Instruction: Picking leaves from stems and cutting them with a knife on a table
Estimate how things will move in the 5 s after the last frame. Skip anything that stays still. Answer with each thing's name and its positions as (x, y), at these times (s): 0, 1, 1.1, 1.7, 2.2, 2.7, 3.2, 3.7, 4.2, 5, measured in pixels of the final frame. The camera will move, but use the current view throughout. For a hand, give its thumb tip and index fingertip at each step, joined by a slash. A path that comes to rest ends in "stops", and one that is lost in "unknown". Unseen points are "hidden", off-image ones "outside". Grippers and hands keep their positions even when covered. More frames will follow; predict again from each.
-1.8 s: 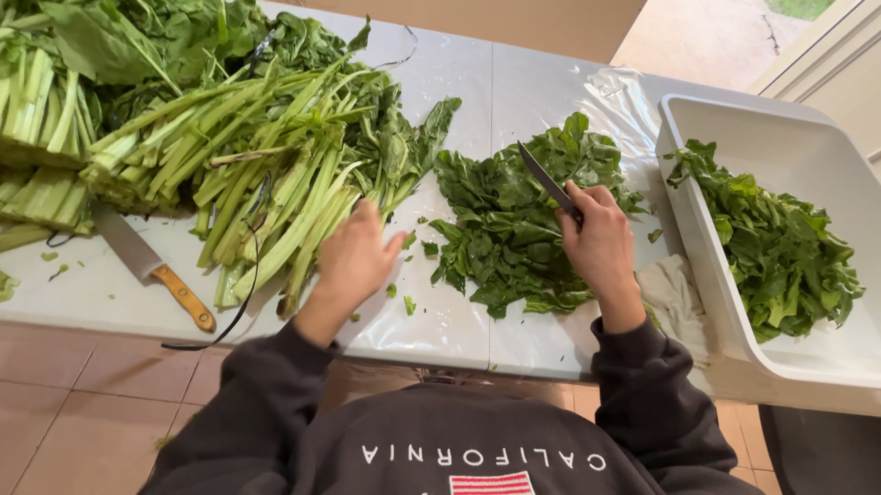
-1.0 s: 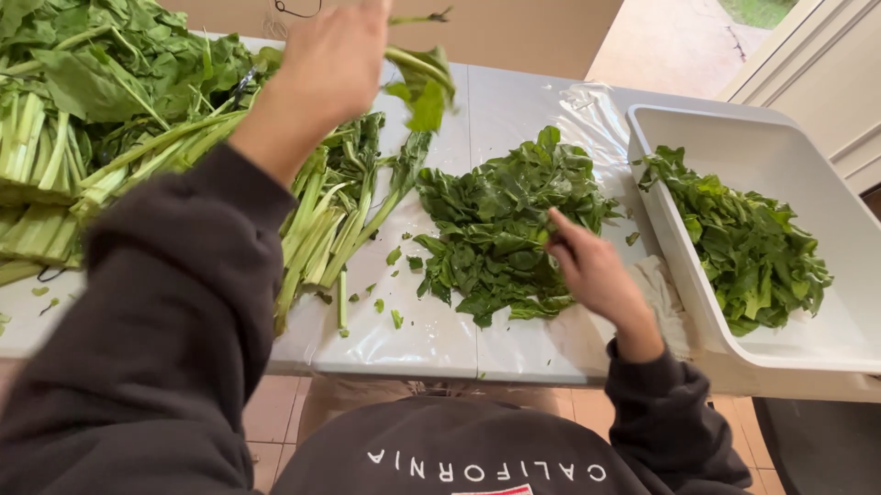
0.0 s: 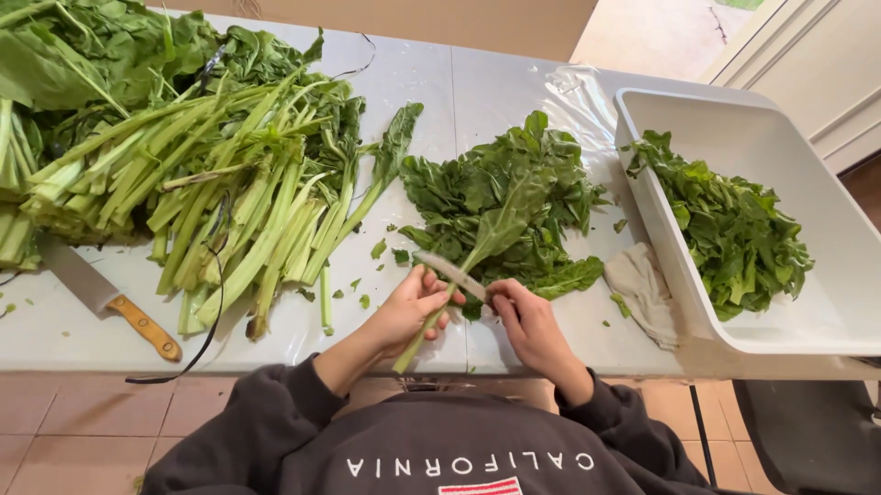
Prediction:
small dark-handled knife: (461, 279) (504, 252) (484, 248) (473, 275) (510, 261) (508, 225) (540, 246) (547, 243) (555, 241) (459, 263)
thin leafy chard stalk: (461, 272) (451, 277) (446, 277) (421, 301) (237, 177) hidden hidden hidden hidden hidden
thick chard stalk with narrow dark leaf: (361, 209) (361, 209) (361, 209) (361, 209) (361, 209) (361, 209) (363, 202) (349, 134) (454, 239) (421, 285)
left hand: (448, 294)/(433, 286) (410, 317)/(419, 306) (408, 319)/(418, 305) (407, 309)/(395, 306) (234, 202)/(219, 207) (224, 158)/(202, 141) (364, 210)/(360, 213) (348, 98)/(362, 110) (451, 236)/(461, 247) (423, 295)/(422, 299)
right hand: (496, 298)/(485, 294) (514, 257)/(529, 274) (507, 266)/(520, 280) (489, 285)/(501, 300) (520, 262)/(525, 287) (522, 245)/(535, 259) (547, 260)/(544, 274) (555, 254)/(539, 257) (561, 249)/(541, 256) (477, 278)/(490, 288)

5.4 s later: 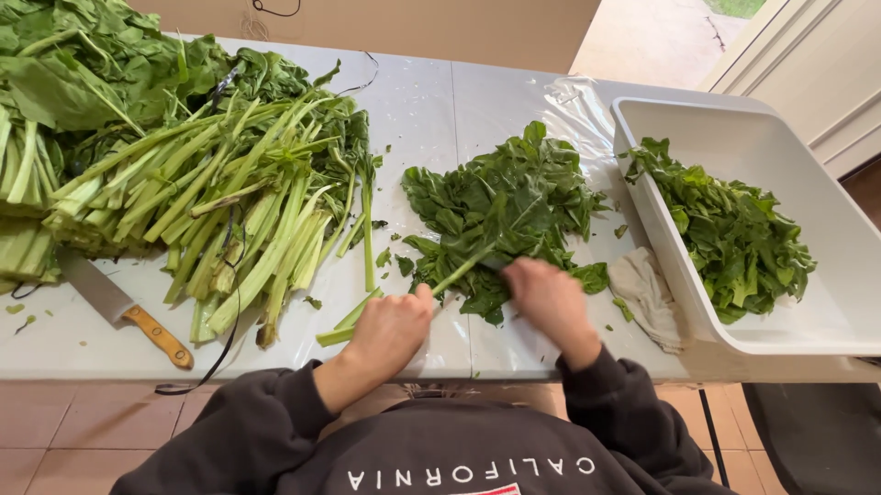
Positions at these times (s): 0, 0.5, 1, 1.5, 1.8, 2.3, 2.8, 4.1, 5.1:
small dark-handled knife: (498, 264) (505, 243) (549, 256) (547, 253) (546, 252) (548, 254) (545, 261) (460, 237) (432, 318)
bare green stem piece: (358, 309) (358, 309) (392, 164) (412, 195) (330, 161) hidden hidden hidden hidden
slender chard stalk with crumpled leaf: hidden hidden hidden hidden (379, 243) (379, 243) (365, 199) (408, 302) (410, 315)
left hand: (417, 312)/(420, 310) (366, 293)/(328, 284) (361, 226)/(361, 217) (367, 253)/(369, 237) (304, 205)/(310, 183) (299, 134)/(292, 119) (371, 177)/(376, 165) (416, 302)/(421, 308) (391, 334)/(394, 341)
right hand: (505, 275)/(516, 286) (520, 246)/(522, 266) (562, 265)/(542, 278) (566, 268)/(541, 281) (565, 268)/(541, 283) (564, 269)/(541, 284) (564, 271)/(540, 287) (477, 255)/(490, 272) (435, 316)/(459, 333)

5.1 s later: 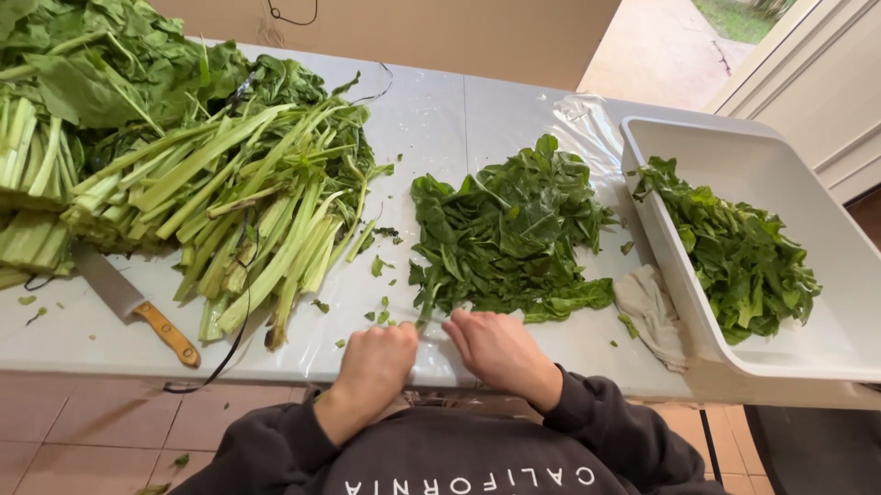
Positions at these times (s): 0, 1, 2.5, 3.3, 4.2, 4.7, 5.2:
small dark-handled knife: (440, 326) (472, 284) (535, 272) (455, 277) (524, 261) (621, 252) (565, 264)
chard stalk with broad leaf: hidden hidden (414, 104) (366, 327) hidden hidden hidden
left hand: (398, 341)/(400, 348) (308, 288)/(303, 308) (415, 99)/(424, 103) (398, 331)/(402, 331) (456, 290)/(445, 266) (481, 218)/(489, 204) (469, 298)/(444, 233)
right hand: (443, 324)/(467, 342) (487, 292)/(500, 307) (551, 286)/(537, 311) (478, 285)/(493, 297) (542, 292)/(531, 266) (582, 300)/(608, 279) (523, 306)/(558, 282)

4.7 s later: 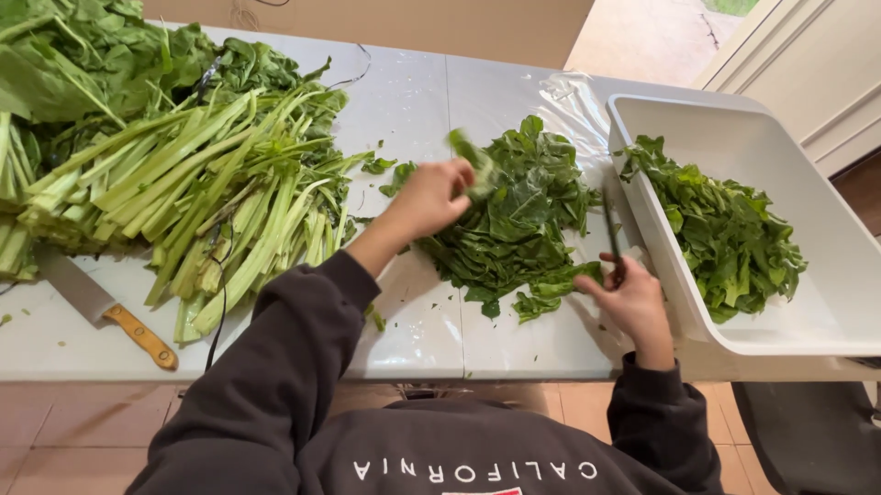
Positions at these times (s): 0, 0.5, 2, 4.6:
small dark-handled knife: (611, 237) (554, 251) (529, 265) (551, 275)
black plastic tie: (223, 302) (223, 302) (308, 308) (315, 324)
left hand: (467, 206)/(475, 192) (457, 289)/(430, 223) (278, 188)/(201, 155) unknown
right hand: (572, 287)/(598, 264) (512, 295)/(548, 269) (533, 301)/(517, 290) (551, 303)/(534, 289)

